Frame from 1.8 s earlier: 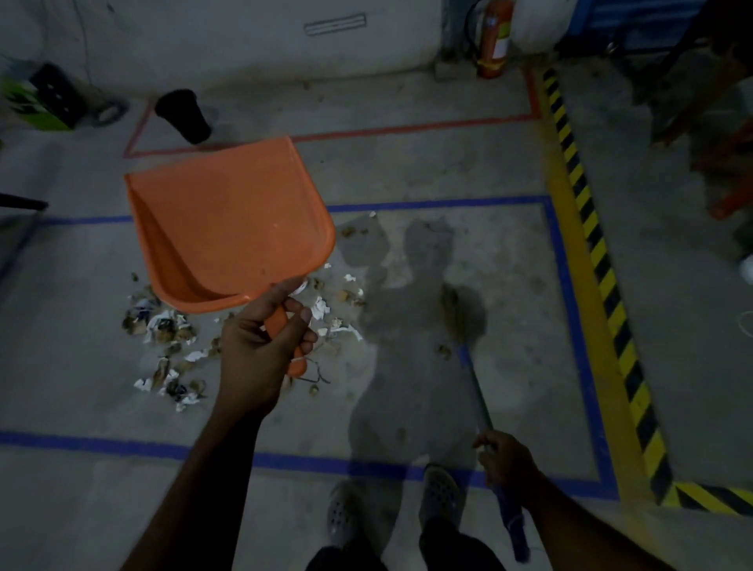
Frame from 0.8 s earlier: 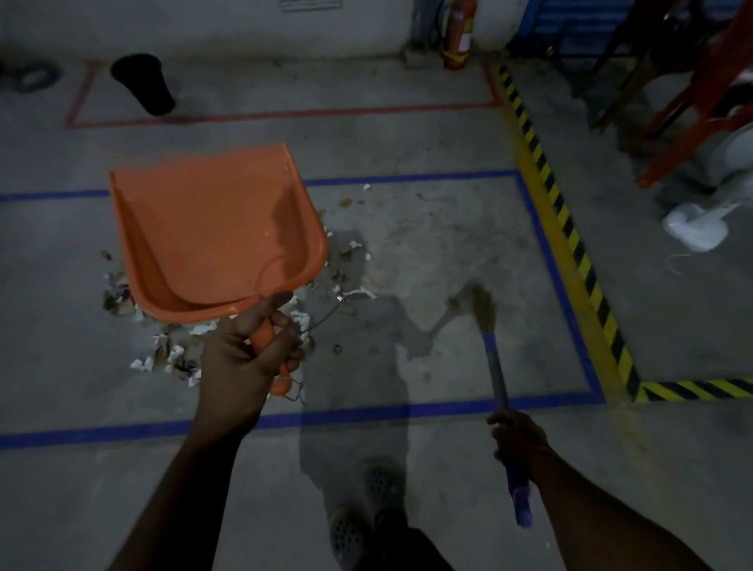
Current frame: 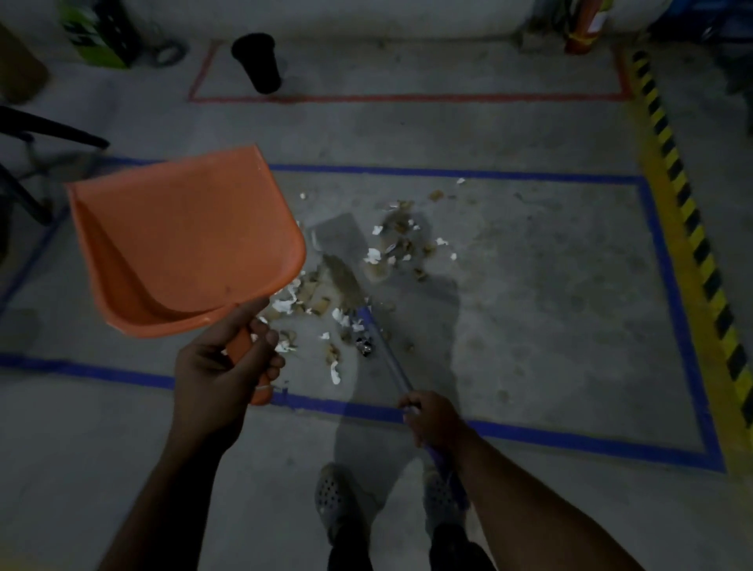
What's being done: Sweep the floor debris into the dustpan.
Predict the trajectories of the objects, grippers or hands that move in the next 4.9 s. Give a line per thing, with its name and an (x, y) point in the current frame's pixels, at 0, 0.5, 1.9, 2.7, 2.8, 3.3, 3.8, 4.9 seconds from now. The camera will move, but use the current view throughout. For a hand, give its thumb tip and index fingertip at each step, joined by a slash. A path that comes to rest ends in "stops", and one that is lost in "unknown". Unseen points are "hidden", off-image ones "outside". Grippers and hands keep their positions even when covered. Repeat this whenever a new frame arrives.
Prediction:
orange plastic dustpan: (188, 244) (103, 249) outside (102, 283) (132, 267) (197, 197) (272, 45) outside
grass broom with blue and metal handle: (388, 353) (367, 420) (294, 378) (399, 348) (425, 356) (440, 276) (439, 185) (567, 138)
pile of paper and cardboard scraps: (308, 306) (229, 322) (120, 362) (291, 295) (326, 277) (334, 212) (382, 119) (526, 47)
left hand: (271, 336)/(265, 300) (185, 345)/(179, 311) (11, 467)/outside (243, 315)/(215, 289) (275, 301)/(242, 279) (317, 228)/(287, 210) (377, 109)/(347, 87) (514, 58)/(494, 38)
right hand: (409, 414)/(402, 412) (361, 486)/(350, 484) (317, 431)/(304, 428) (471, 366)/(466, 373) (501, 363)/(495, 371) (497, 266)/(490, 275) (493, 181)/(488, 189) (605, 159)/(597, 164)

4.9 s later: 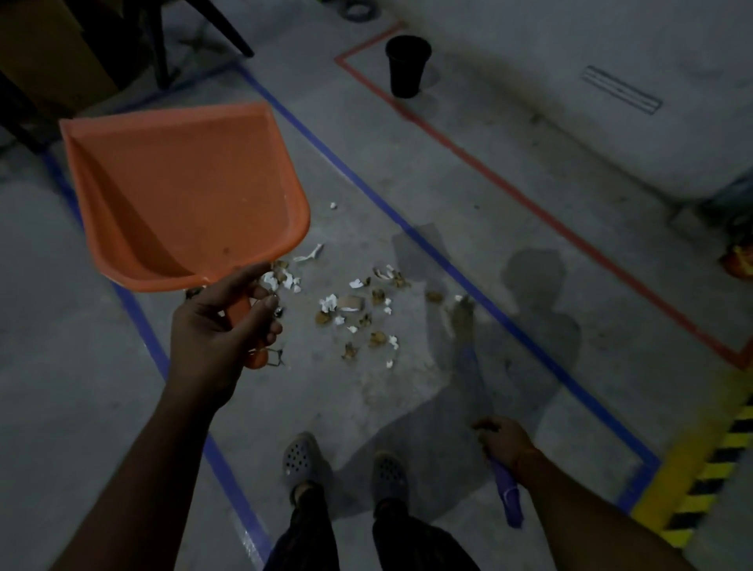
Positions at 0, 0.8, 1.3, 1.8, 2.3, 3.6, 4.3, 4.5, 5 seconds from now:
orange plastic dustpan: (186, 198) (73, 200) (36, 203) outside outside outside (88, 17) (142, 1) outside
grass broom with blue and metal handle: (480, 383) (396, 364) (284, 365) (258, 460) (174, 422) (184, 350) (257, 276) (310, 273) (300, 250)
pile of paper and cardboard scraps: (318, 297) (318, 297) (132, 277) outside outside outside (121, 158) (145, 150) (181, 120)
left hand: (272, 302)/(266, 265) (160, 293)/(154, 260) (105, 299)/(101, 268) outside outside outside (120, 116)/(129, 90) (171, 99)/(178, 73) (218, 78)/(226, 53)
right hand: (488, 443)/(477, 438) (400, 429)/(388, 424) (282, 415)/(269, 412) (235, 534)/(230, 526) (151, 477)/(137, 474) (155, 408)/(150, 401) (252, 338)/(244, 335) (297, 326)/(293, 322) (297, 299)/(290, 289)

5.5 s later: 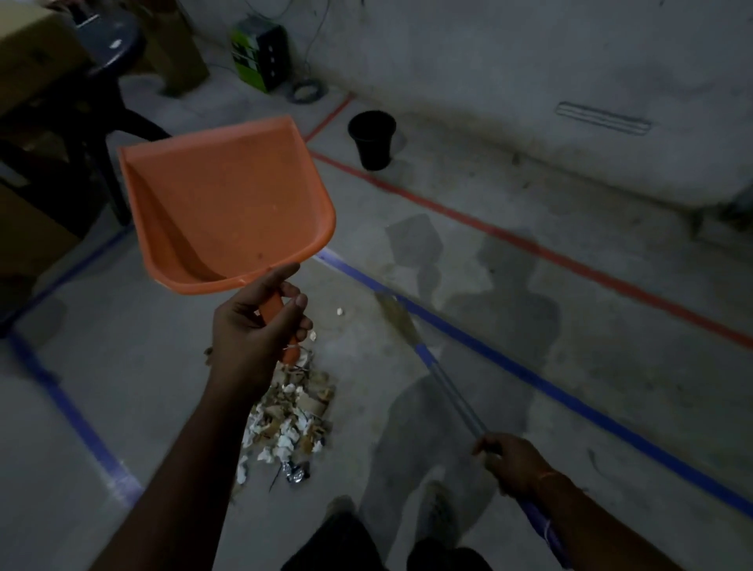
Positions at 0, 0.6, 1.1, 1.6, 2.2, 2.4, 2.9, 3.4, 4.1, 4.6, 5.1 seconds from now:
orange plastic dustpan: (228, 208) (179, 167) (136, 106) (121, 100) (67, 155) (98, 175) (198, 170) (264, 220) (316, 399) (257, 444) (156, 387)
grass broom with blue and metal handle: (451, 392) (374, 331) (361, 238) (330, 201) (291, 228) (297, 228) (315, 201) (357, 265) (376, 299) (295, 285) (272, 262)
pile of paper and cardboard scraps: (286, 414) (287, 307) (271, 391) (271, 391) (232, 208) (238, 199) (271, 159) (281, 180) (322, 253) (282, 286) (225, 280)
left hand: (299, 303)/(295, 269) (260, 233)/(246, 205) (223, 164)/(207, 141) (211, 141)/(188, 128) (177, 180)/(148, 171) (199, 189)/(171, 184) (268, 176)/(241, 177) (323, 217)/(298, 219) (379, 334)/(351, 343) (331, 362)/(302, 370) (243, 336)/(214, 344)
right hand: (496, 463)/(482, 460) (427, 362)/(417, 367) (395, 262)/(388, 264) (380, 195)/(375, 203) (327, 215)/(325, 218) (330, 206)/(331, 211) (350, 174)/(351, 177) (382, 245)/(387, 247) (425, 273)/(424, 278) (341, 261)/(340, 266) (301, 240)/(302, 245)

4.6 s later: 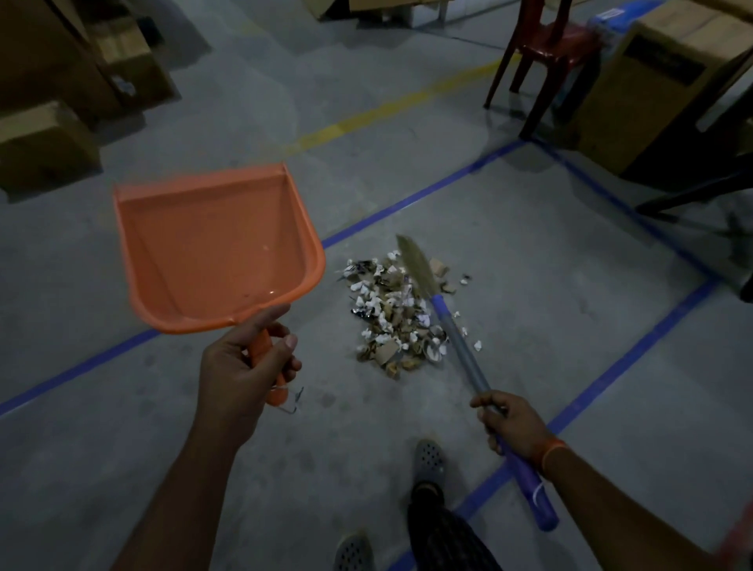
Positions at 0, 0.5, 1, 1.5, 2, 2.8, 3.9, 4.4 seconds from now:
orange plastic dustpan: (219, 252) (328, 197) (340, 215) (297, 285) (308, 291) (241, 309) (353, 208) (355, 225)
grass broom with blue and metal handle: (461, 347) (520, 334) (536, 412) (488, 447) (550, 419) (512, 360) (532, 259) (539, 315)
pile of paper and cardboard scraps: (398, 312) (454, 267) (450, 310) (418, 358) (398, 316) stops
left hand: (290, 340)/(286, 308) (372, 271)/(370, 245) (375, 307)/(380, 279) (333, 382)/(340, 353) (341, 401)/(351, 366) (298, 425)/(303, 392) (400, 307)/(404, 275) (395, 307)/(396, 281)
right hand: (485, 415)/(477, 411) (547, 377)/(538, 376) (559, 492)/(548, 484) (502, 532)/(491, 525) (539, 554)/(530, 535) (486, 400)/(504, 349) (516, 221)/(519, 189) (523, 299)/(510, 270)

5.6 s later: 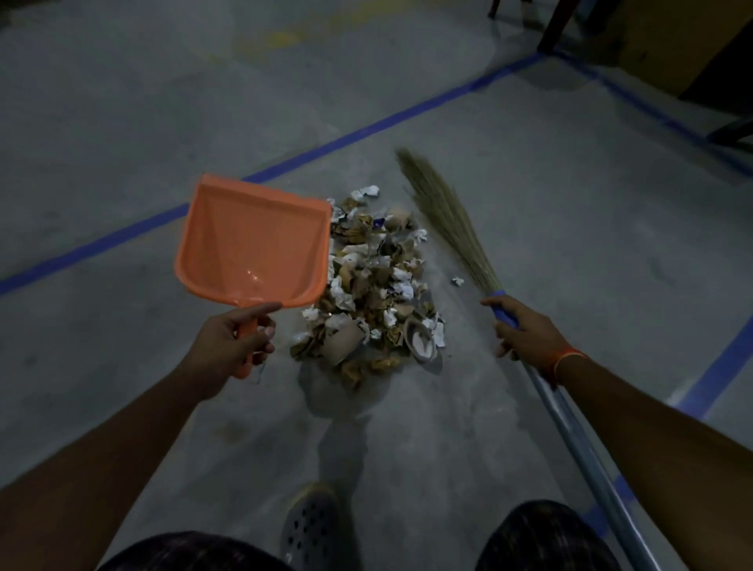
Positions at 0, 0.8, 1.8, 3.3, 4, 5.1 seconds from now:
orange plastic dustpan: (255, 247) (261, 333) (285, 378) (294, 340) (299, 332) (297, 333)
grass broom with blue and metal handle: (535, 365) (516, 374) (492, 357) (500, 349) (467, 340) (499, 366)
pile of paper and cardboard scraps: (371, 286) (371, 286) (364, 280) (359, 284) (349, 287) (318, 317)
left hand: (270, 335)/(276, 309) (246, 403)/(257, 386) (259, 439)/(265, 420) (275, 388)/(285, 380) (283, 372)/(292, 365) (286, 380)/(296, 370)
right hand: (501, 324)/(486, 304) (499, 359)/(484, 351) (474, 348)/(461, 341) (490, 352)/(478, 350) (465, 351)/(454, 348) (496, 381)/(484, 375)

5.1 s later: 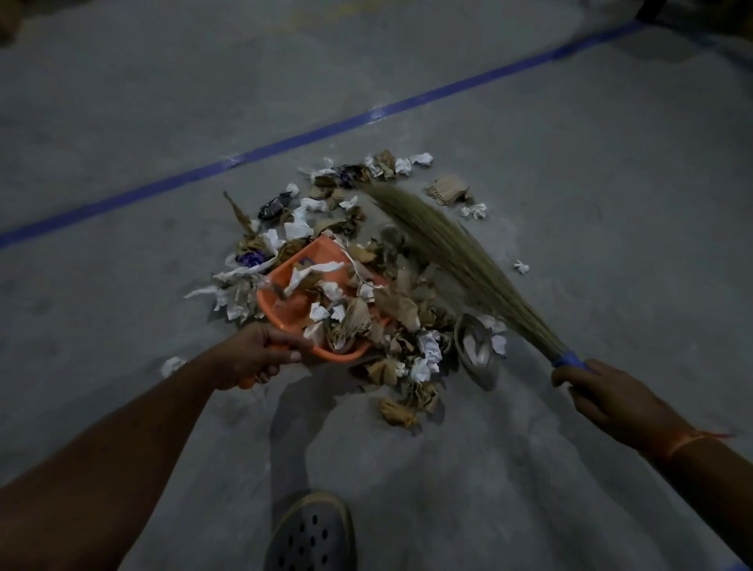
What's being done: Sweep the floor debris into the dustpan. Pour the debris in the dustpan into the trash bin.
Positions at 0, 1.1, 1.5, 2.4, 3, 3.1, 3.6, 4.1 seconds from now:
orange plastic dustpan: (318, 301) (268, 385) (296, 429) (312, 414) (390, 345) (425, 327) hidden hidden
grass broom with blue and metal handle: (582, 377) (589, 474) outside outside outside outside hidden hidden
pile of paper and cardboard scraps: (347, 294) (329, 356) (344, 403) (321, 403) (412, 330) (452, 309) hidden hidden
left hand: (297, 357)/(311, 347) (218, 463)/(235, 434) (236, 504)/(257, 474) (276, 468)/(296, 454) (344, 424)/(370, 403) (361, 418)/(394, 402) unknown
right hand: (574, 397)/(558, 386) (576, 486)/(558, 474) outside/(554, 568) outside outside outside unknown

